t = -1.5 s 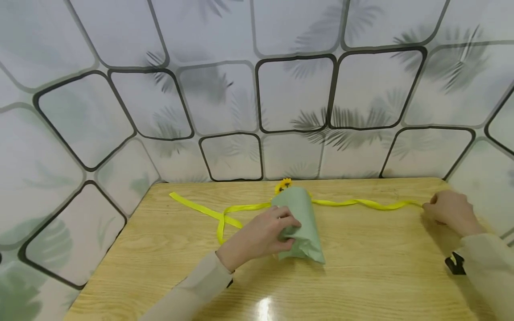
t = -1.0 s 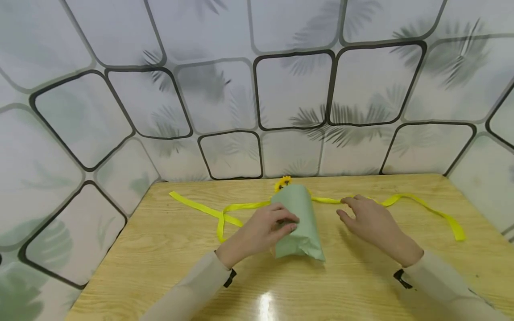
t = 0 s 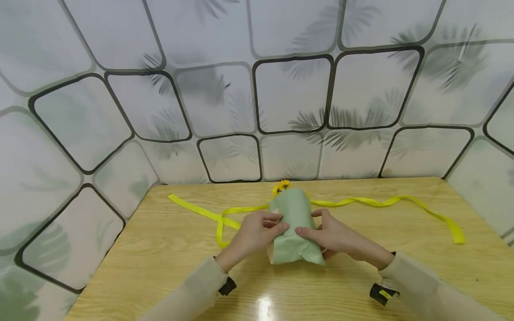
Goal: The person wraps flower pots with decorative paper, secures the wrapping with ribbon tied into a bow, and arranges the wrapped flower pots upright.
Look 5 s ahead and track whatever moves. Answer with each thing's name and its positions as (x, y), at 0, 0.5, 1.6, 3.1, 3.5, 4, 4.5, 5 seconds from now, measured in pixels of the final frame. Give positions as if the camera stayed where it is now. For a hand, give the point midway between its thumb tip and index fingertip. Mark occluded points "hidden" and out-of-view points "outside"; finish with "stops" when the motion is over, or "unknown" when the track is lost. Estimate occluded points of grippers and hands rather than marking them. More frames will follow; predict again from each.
sunflower pot wrapped in green paper: (295, 223) (295, 224) (300, 215) (293, 194) (290, 191) (289, 198) (292, 201) (293, 211)
left hand: (286, 221) (284, 221) (287, 209) (279, 181) (275, 183) (282, 187) (284, 186) (286, 196)
right hand: (305, 221) (305, 221) (310, 208) (306, 188) (303, 180) (302, 178) (301, 183) (303, 191)

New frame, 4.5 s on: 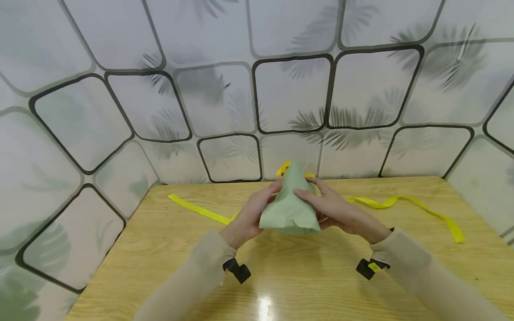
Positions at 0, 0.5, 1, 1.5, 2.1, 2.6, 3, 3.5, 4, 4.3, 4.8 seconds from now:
sunflower pot wrapped in green paper: (292, 201) (293, 210) (276, 187) (295, 187) (298, 196) (295, 195) (293, 196) (295, 196) (295, 196) (296, 196) (297, 216)
left hand: (284, 186) (286, 196) (264, 177) (286, 178) (292, 186) (290, 190) (287, 202) (287, 205) (290, 203) (293, 204) (292, 223)
right hand: (301, 182) (303, 191) (316, 177) (305, 188) (302, 199) (305, 190) (298, 194) (300, 201) (301, 201) (301, 202) (302, 220)

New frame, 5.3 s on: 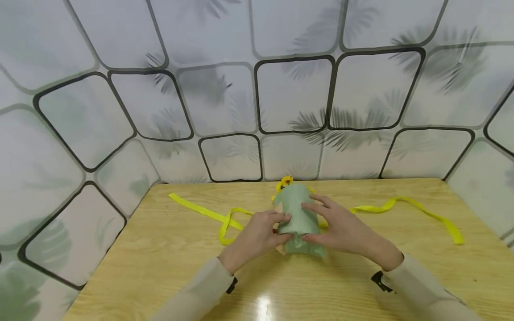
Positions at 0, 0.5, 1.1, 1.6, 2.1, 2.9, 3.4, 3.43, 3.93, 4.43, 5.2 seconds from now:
yellow ribbon: (356, 210) (356, 210) (356, 210) (264, 216) (266, 216) (265, 216) (271, 203) (271, 203) (296, 190) (295, 188) (293, 193)
left hand: (293, 227) (291, 232) (231, 194) (194, 214) (148, 142) (292, 181) (286, 238) (286, 238) (290, 235) (297, 229) (298, 230)
right hand: (301, 223) (294, 230) (291, 232) (290, 232) (291, 232) (292, 232) (291, 230) (290, 230) (307, 197) (312, 199) unknown

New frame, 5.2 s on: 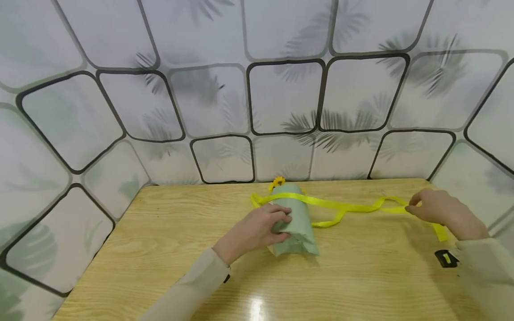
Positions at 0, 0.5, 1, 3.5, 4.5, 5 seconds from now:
yellow ribbon: (286, 193) (284, 197) (291, 209) (313, 218) (300, 214) (292, 214)

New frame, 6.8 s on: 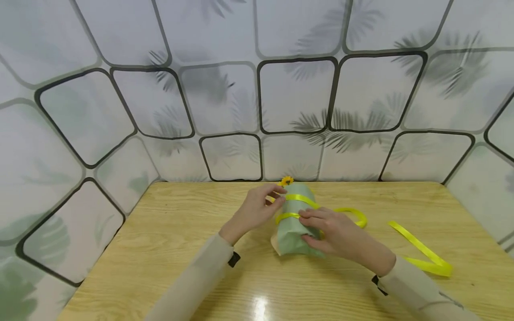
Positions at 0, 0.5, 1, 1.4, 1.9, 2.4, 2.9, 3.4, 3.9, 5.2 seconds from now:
yellow ribbon: (291, 215) (290, 205) (289, 211) (294, 211) (291, 212) (300, 212) stops
left hand: (289, 201) (251, 207) (209, 209) (290, 206) (280, 209) (297, 218) (301, 213) (301, 212) (299, 212) (292, 208)
right hand: (300, 229) (301, 230) (301, 229) (302, 230) (301, 231) (307, 217) (304, 203) (307, 202) (305, 208) (303, 213)

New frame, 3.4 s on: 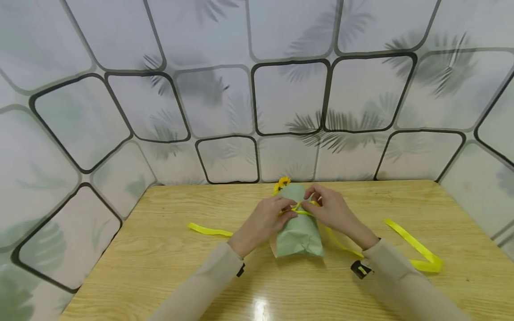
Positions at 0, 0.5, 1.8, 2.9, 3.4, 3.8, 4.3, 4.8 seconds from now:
right hand: (303, 202) (301, 209) (299, 213) (323, 224) (330, 210) (333, 211) (347, 226) (367, 222)

